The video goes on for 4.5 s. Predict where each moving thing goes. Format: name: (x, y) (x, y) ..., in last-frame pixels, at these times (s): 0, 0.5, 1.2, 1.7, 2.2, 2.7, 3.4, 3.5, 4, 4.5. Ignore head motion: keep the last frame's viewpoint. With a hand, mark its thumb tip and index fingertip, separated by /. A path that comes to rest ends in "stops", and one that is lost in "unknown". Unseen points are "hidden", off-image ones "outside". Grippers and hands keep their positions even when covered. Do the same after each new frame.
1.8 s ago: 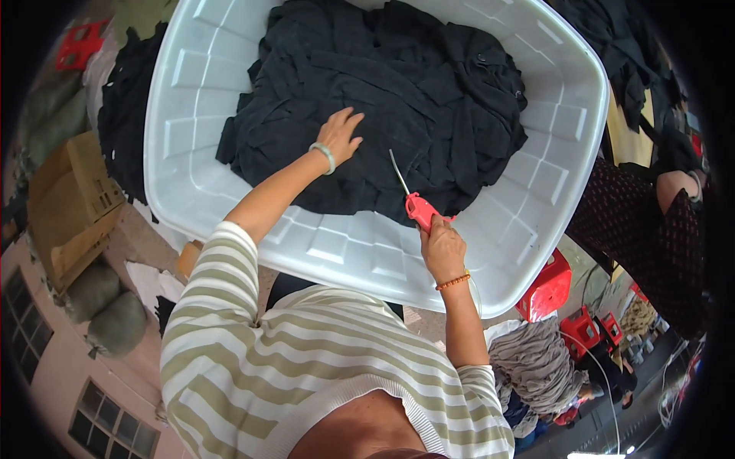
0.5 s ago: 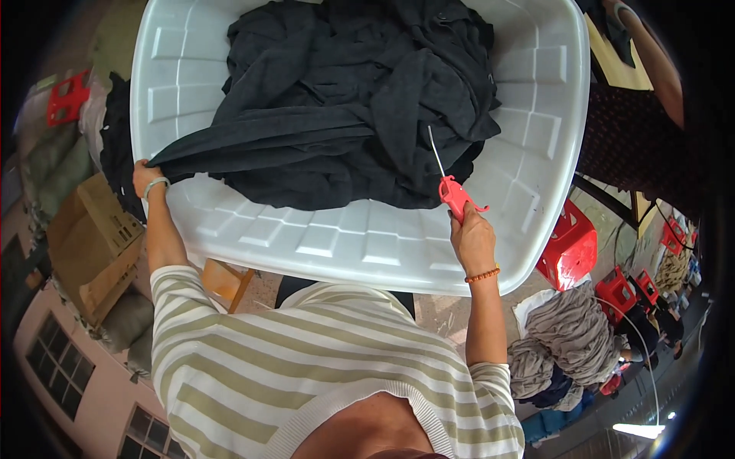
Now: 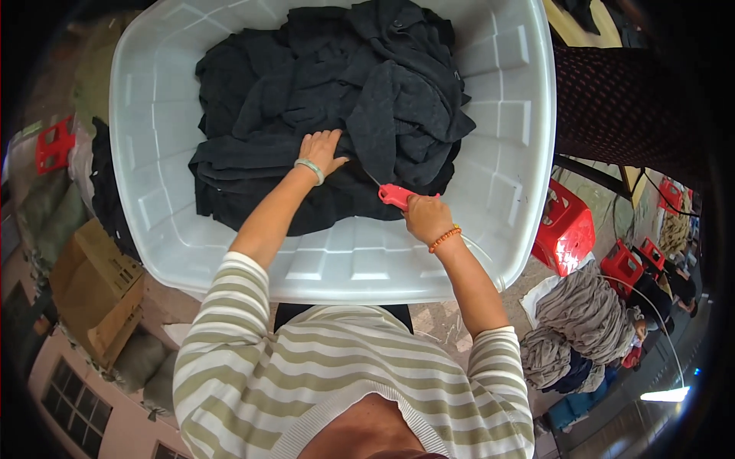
red air blow gun: (397, 197) (431, 95) (372, 148) (307, 141) (272, 109) (340, 168) (323, 173) (304, 164) (360, 190) (380, 217)
dark gray buttoned garment: (362, 120) (309, 119) (301, 134) (271, 125) (206, 114) (273, 130) (294, 129) stops
left hand: (342, 158)/(336, 130) (200, 194)/(205, 185) (265, 170)/(273, 156) (187, 144)/(189, 133) (83, 165)/(97, 145) (191, 89)/(186, 90) (278, 155)/(266, 132) (274, 150)/(260, 130) (304, 180)/(304, 160) (327, 211)/(340, 198)
right hand: (403, 211)/(415, 206) (461, 116)/(462, 108) (392, 162)/(392, 153) (314, 163)/(327, 149) (267, 138)/(279, 129) (345, 185)/(361, 179) (326, 185)/(342, 177) (308, 177)/(326, 171) (362, 203)/(379, 197) (383, 229)/(399, 220)

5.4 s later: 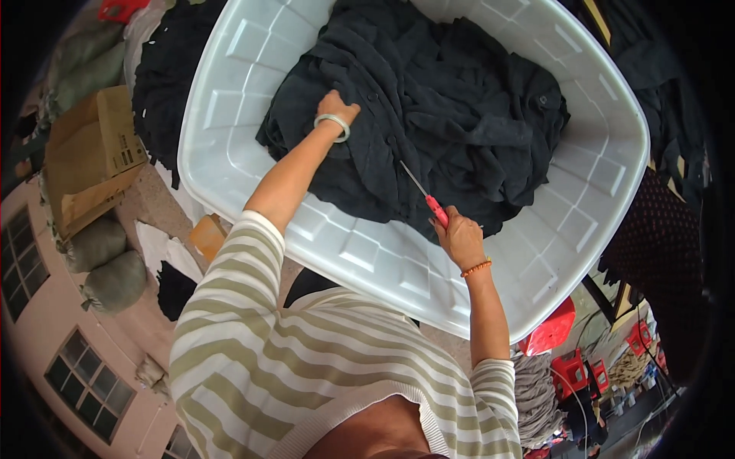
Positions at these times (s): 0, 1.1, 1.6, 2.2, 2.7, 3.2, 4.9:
red air blow gun: (436, 211) hidden (455, 244) (483, 265) (496, 261) (499, 255) (438, 209)
dark gray buttoned garment: (402, 120) (476, 170) (489, 186) hidden hidden hidden hidden
dark gray buttoned garment: hidden hidden hidden (492, 166) (512, 150) (470, 150) (427, 124)
left hand: (359, 107)/(337, 96) (382, 222)/(398, 185) (417, 155)/(425, 148) (699, 181)/(691, 149) (505, 159)/(520, 127) (353, 156)/(365, 152) (403, 158)/(421, 132)
right hand: (432, 221)/(447, 220) (426, 248)/(426, 216) (449, 257)/(463, 255) (475, 274)/(486, 279) (490, 266)/(495, 271) (492, 261)/(498, 266) (438, 217)/(454, 220)

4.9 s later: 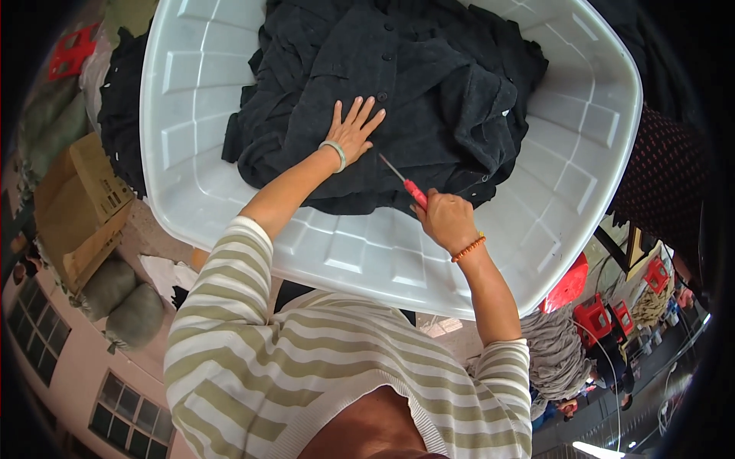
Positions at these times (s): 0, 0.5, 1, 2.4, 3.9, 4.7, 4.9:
red air blow gun: (416, 194) (417, 168) (447, 223) (479, 243) (442, 239) (468, 237) (469, 230)
dark gray buttoned garment: (385, 98) (385, 98) (385, 98) (374, 139) (380, 128) (413, 110) (372, 129)
right hand: (417, 202)/(435, 201) (417, 185)/(436, 182) (444, 237)/(459, 234) (473, 256)/(484, 255) (442, 252)/(456, 249) (462, 247)/(473, 249) (464, 240)/(475, 242)

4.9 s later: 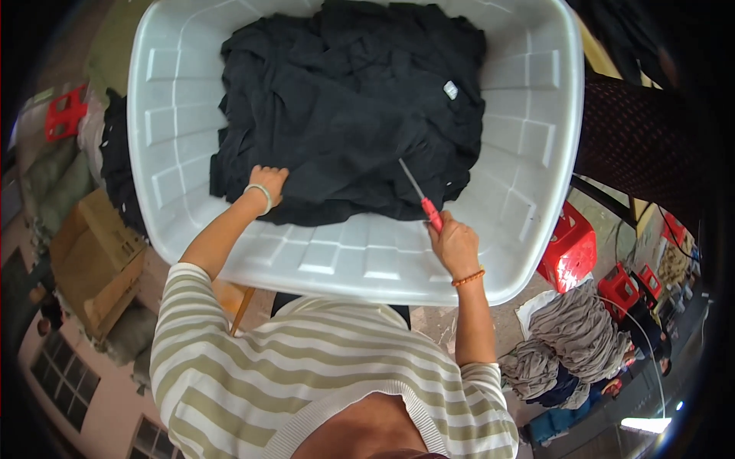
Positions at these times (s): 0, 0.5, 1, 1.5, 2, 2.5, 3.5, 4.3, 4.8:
red air blow gun: (432, 213) (414, 230) (370, 228) (360, 135) (371, 204) (384, 197) (395, 213) (394, 207) (427, 218)
dark gray buttoned garment: (339, 143) (334, 144) (330, 149) (314, 156) (319, 149) (320, 149) (313, 141) (353, 165) (362, 168)
left hand: (285, 193)/(289, 171) (344, 206)/(346, 179) (312, 199)/(315, 192) (320, 164)/(329, 153) (295, 145)/(302, 140) (311, 203)/(316, 195) (299, 129)/(295, 122) (322, 168)/(352, 134) (316, 196)/(312, 183)
right hand: (428, 225)/(441, 225) (413, 245)/(427, 241) (377, 240)/(390, 231) (354, 159)/(364, 143) (369, 219)/(383, 210) (387, 212)/(401, 204) (394, 227)/(408, 217) (398, 220)/(409, 213) (426, 228)/(438, 225)

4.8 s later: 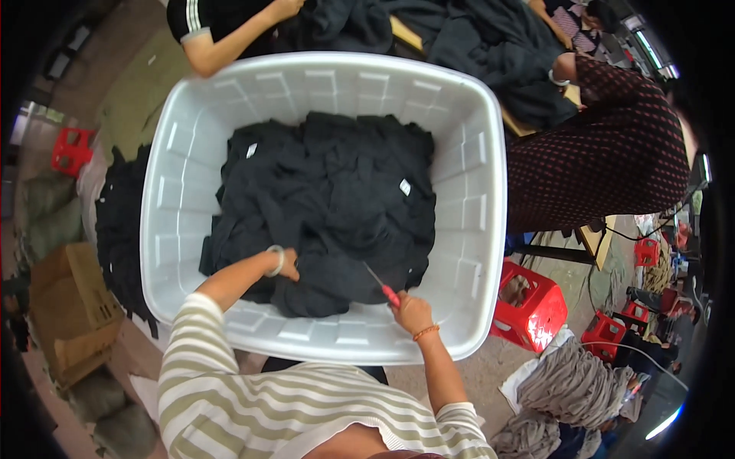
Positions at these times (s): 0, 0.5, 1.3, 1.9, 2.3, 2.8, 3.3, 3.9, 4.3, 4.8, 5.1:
red air blow gun: (390, 296) (412, 297) (396, 284) (393, 281) (428, 256) (387, 262) (396, 259) (390, 228) (382, 241) (366, 230) (334, 271)
dark gray buttoned garment: (333, 258) (461, 84) hidden hidden hidden hidden hidden hidden hidden hidden hidden
dark gray buttoned garment: hidden (347, 238) (349, 218) (350, 216) (362, 200) (348, 195) (347, 192) (345, 201) (343, 198) (326, 214) (314, 220)
left hand: (294, 280)/(291, 270) (462, 25)/(466, 16) (347, 216)/(331, 205) (360, 241)/(354, 230) (412, 143)/(407, 144) (341, 217)/(342, 210) (331, 181)/(304, 167) (348, 231)/(347, 214) (343, 225)/(340, 213) (298, 242)/(299, 239) (284, 263)/(285, 261)
right hand: (390, 305)/(401, 301) (404, 303)/(415, 300) (395, 292)/(405, 289) (393, 289)/(403, 284) (420, 262)/(431, 262) (385, 270)/(396, 266) (393, 265)/(404, 260) (386, 236)/(400, 235) (381, 251)/(394, 248) (363, 242)/(377, 239) (341, 278)/(352, 271)

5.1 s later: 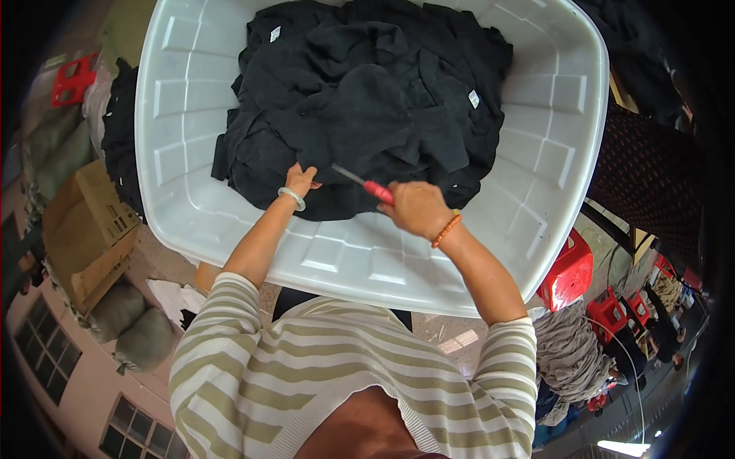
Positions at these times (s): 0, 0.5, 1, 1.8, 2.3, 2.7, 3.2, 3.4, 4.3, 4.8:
red air blow gun: (379, 193) (407, 203) (373, 225) (422, 191) hidden hidden hidden hidden (402, 224) (431, 231)
dark gray buttoned garment: (356, 120) (287, 151) (292, 152) (73, 235) (131, 303) (323, 178) (364, 184) (382, 211) (371, 180) hidden
left hand: (314, 168)/(315, 165) (198, 151)/(178, 149) (313, 169)/(318, 156) unknown
right hand: (386, 203)/(401, 195) (406, 213)/(419, 208) (379, 236)/(390, 225) (415, 205)/(430, 198) (332, 224)/(340, 201) (366, 226)/(359, 170) (350, 250)/(339, 212) (373, 265)/(369, 226) (403, 240)/(415, 226) (429, 248)/(444, 248)

